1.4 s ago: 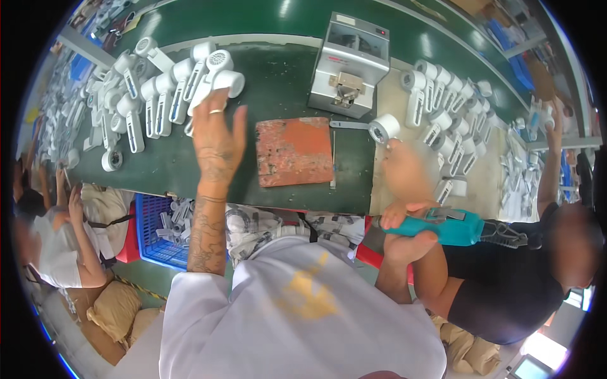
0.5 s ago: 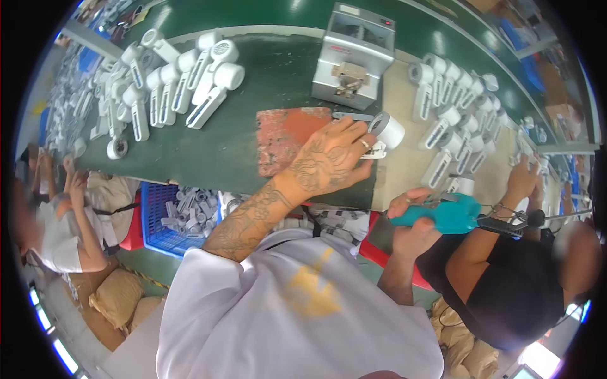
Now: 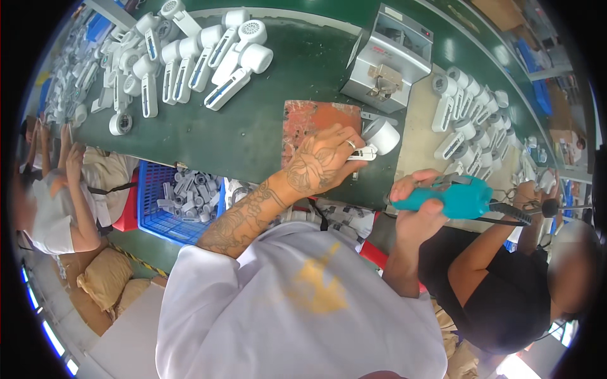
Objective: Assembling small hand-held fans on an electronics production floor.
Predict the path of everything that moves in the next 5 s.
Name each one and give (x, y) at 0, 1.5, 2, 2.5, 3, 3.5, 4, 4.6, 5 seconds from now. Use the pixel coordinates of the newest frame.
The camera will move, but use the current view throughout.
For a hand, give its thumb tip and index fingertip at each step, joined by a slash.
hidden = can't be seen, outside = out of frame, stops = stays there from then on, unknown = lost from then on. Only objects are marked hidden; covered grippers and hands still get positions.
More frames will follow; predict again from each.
teal electric screwdriver: (448, 198) (419, 102) stops
white hand-held fan: (366, 147) (337, 157) (336, 158) (327, 158) (328, 158) (326, 161) (328, 162) (328, 165) (326, 168)
white fan handle cover: hidden (359, 183) (352, 186) (342, 185) (343, 185) (390, 168) (355, 187) (348, 188) (346, 193)
left hand: (362, 163)/(359, 148) (330, 159)/(361, 155) (346, 167)/(357, 161) (336, 166)/(347, 156) (339, 166)/(343, 154) (328, 156)/(348, 153) (328, 160)/(348, 152) (343, 170)/(350, 152) (342, 170)/(348, 156)
right hand: (439, 207)/(418, 171) (351, 189)/(361, 165) (344, 196)/(353, 177) (333, 204)/(361, 182) (342, 201)/(364, 183) (381, 193)/(391, 175) (348, 203)/(368, 180) (345, 204)/(360, 181) (341, 208)/(361, 185)

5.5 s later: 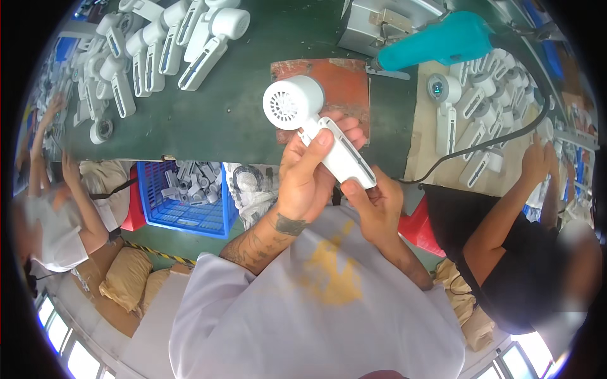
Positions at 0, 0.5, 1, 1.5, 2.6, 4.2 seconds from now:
teal electric screwdriver: (438, 44) (438, 44) (456, 71) (520, 117) (461, 3) (459, 2)
white hand-held fan: (315, 131) (310, 123) (328, 95) (368, 97) (370, 88) (369, 88)
left hand: (325, 132)/(338, 114) (323, 129)/(333, 104) (319, 115)/(311, 87) (354, 102)/(351, 83) (366, 97)/(365, 70) (360, 92)/(365, 70)
right hand: (344, 183)/(351, 187) (348, 182)/(351, 173) (424, 68)/(437, 52) (527, 104)/(487, 69) outside outside

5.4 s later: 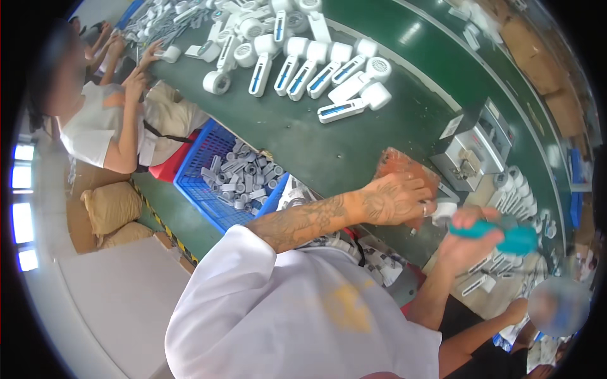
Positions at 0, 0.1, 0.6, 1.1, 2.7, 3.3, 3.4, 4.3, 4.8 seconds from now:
teal electric screwdriver: (495, 235) (494, 270) (474, 304) (469, 305) (495, 184) (518, 171) (513, 170) (491, 204) (498, 250)
white hand-held fan: (436, 209) (423, 172) (297, 37) stops
white hand-held fan: (477, 229) (477, 229) (477, 229) (475, 229) (433, 195) (435, 196) (436, 197) (437, 194) (430, 196)
left hand: (417, 210)/(426, 197) (401, 183)/(406, 168) (460, 216)/(453, 203) (463, 231)/(468, 215) (423, 202)/(432, 182) (426, 196)/(436, 181) (425, 194)/(436, 182) (425, 197)/(432, 182) (410, 195)/(415, 181)
right hand: (499, 239)/(483, 209) (499, 280)/(486, 238) (468, 311)/(460, 277) (462, 312)/(455, 280) (486, 174)/(471, 168) (512, 158)/(501, 151) (509, 155)/(497, 150) (484, 197)/(470, 187) (500, 258)/(485, 220)

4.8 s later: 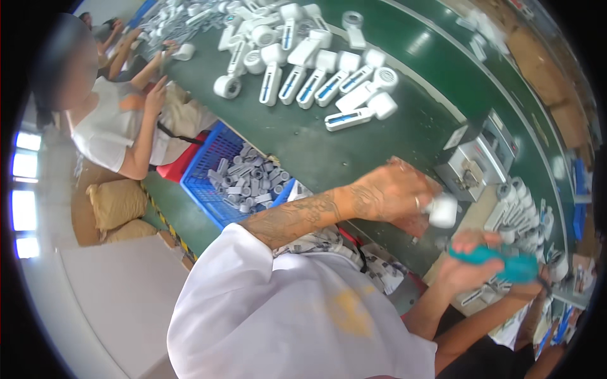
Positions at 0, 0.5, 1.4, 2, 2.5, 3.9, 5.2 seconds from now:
teal electric screwdriver: (497, 262) (473, 294) (473, 300) (519, 187) (508, 201) (513, 196) (489, 287)
white hand-held fan: (433, 208) (253, 34) hidden hidden hidden hidden hidden
white hand-held fan: hidden (489, 220) (476, 236) (438, 209) (440, 207) (438, 208) (346, 103)
left hand: (414, 206)/(420, 193) (264, 37)/(258, 27) (462, 240)/(467, 227) (430, 213)/(440, 196) (430, 213)/(438, 192) (429, 205)/(440, 193) (338, 125)/(331, 110)
right hand: (499, 270)/(486, 232) (469, 301)/(462, 273) (464, 298)/(463, 277) (516, 175)/(505, 166) (506, 190)/(490, 178) (511, 185)/(495, 176) (493, 299)/(483, 262)

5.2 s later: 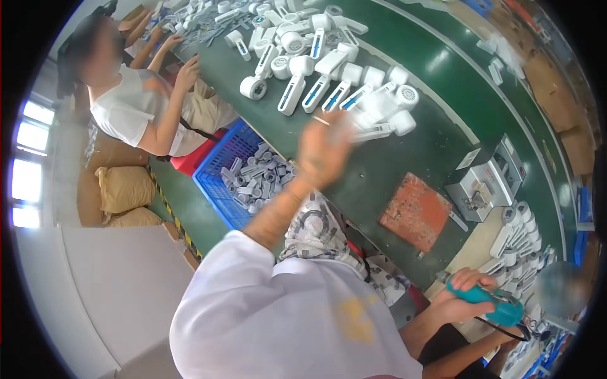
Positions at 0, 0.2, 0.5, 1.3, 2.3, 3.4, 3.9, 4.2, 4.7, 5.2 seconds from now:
teal electric screwdriver: (487, 301) (474, 307) (470, 317) (471, 324) (506, 249) (508, 219) (502, 214) (524, 216) (520, 201) (503, 232)
white hand-held fan: hidden hidden (504, 237) (482, 249) (448, 231) (449, 222) (452, 222) (454, 224) (451, 222) (449, 220)
left hand: (355, 134)/(349, 119) (245, 76)/(244, 64) (428, 136)/(431, 116) (467, 247)/(476, 236) (437, 232)/(442, 221) (439, 231)/(444, 212) (438, 227)/(440, 209) stops
right hand: (491, 313)/(484, 277) (474, 309)/(468, 280) (463, 322)/(458, 290) (465, 329)/(461, 298) (507, 248)/(496, 214) (503, 209)/(491, 197) (488, 203)/(478, 200) (517, 206)/(503, 189) (517, 188)/(504, 184) (498, 224)/(486, 209)

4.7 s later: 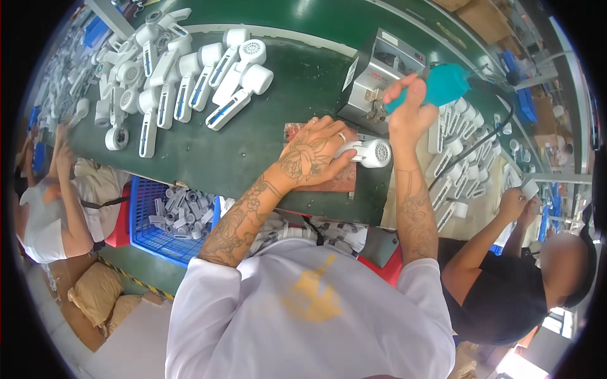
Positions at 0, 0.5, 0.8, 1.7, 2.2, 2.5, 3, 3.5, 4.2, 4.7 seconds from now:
teal electric screwdriver: (432, 89) (427, 132) (423, 136) (452, 219) (433, 221) (443, 234) (443, 256) (444, 224) (431, 90) (425, 113)
white hand-held fan: (360, 151) (357, 150) (362, 148) (179, 107) (128, 113) (98, 119) (98, 119) hidden hidden hidden
white hand-held fan: (435, 131) (435, 131) (435, 131) (435, 131) (435, 131) (435, 131) (432, 111) (423, 151) (355, 151) (353, 151)
left hand: (350, 153)/(351, 141) (352, 156)/(350, 139) (352, 155)/(352, 136) (196, 124)/(188, 107) (96, 83)/(91, 83) (403, 140)/(399, 119) (436, 133)/(421, 113) (412, 162)/(415, 150) (351, 163)/(354, 137) (351, 162)/(353, 134)
right hand: (420, 78)/(403, 81) (416, 127)/(395, 116) (404, 136)/(386, 130) (457, 229)/(432, 195) (429, 235)/(401, 202) (438, 247)/(414, 216) (436, 271)/(419, 235) (436, 232)/(419, 206) (419, 77)/(403, 77) (414, 105)/(392, 100)

